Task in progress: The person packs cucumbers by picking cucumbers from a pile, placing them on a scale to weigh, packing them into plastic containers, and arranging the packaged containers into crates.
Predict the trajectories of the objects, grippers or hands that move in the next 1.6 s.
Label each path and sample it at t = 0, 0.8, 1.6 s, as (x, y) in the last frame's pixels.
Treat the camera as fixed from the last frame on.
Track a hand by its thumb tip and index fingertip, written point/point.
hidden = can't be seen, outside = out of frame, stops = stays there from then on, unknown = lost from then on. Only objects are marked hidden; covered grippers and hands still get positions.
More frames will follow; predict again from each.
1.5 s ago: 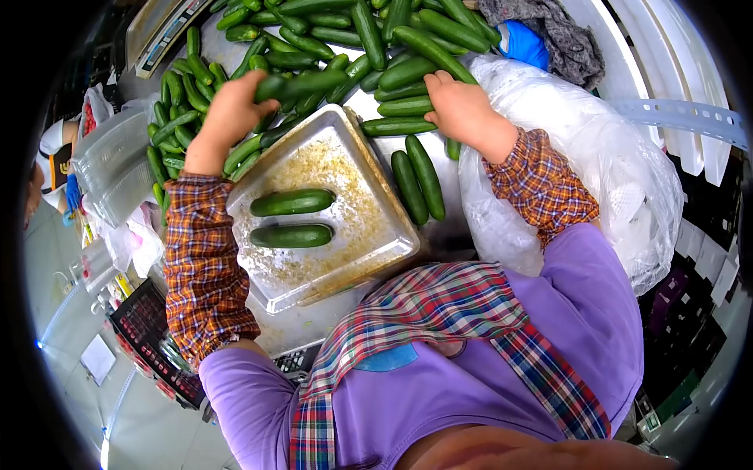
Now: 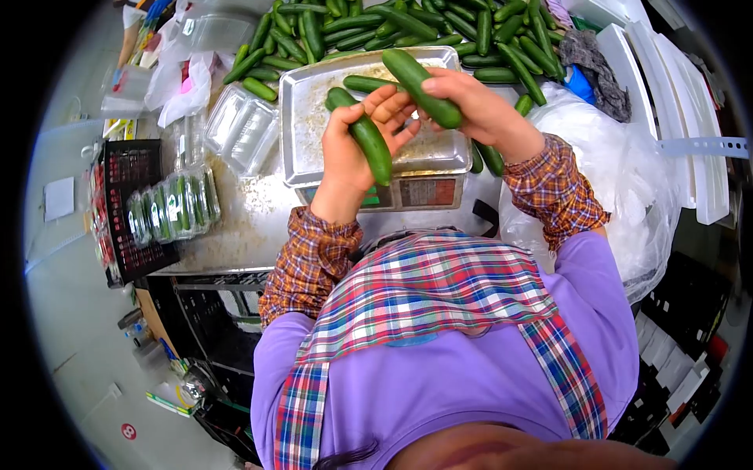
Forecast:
dark green cucumber: (362, 135) (308, 199) (302, 193)
green cucumber: (421, 88) (321, 168) (321, 171)
left hand: (355, 102)/(390, 83) (278, 177)/(322, 126) (305, 180)/(324, 128)
right hand: (424, 83)/(406, 84) (354, 137)/(338, 107) (364, 109)/(344, 73)

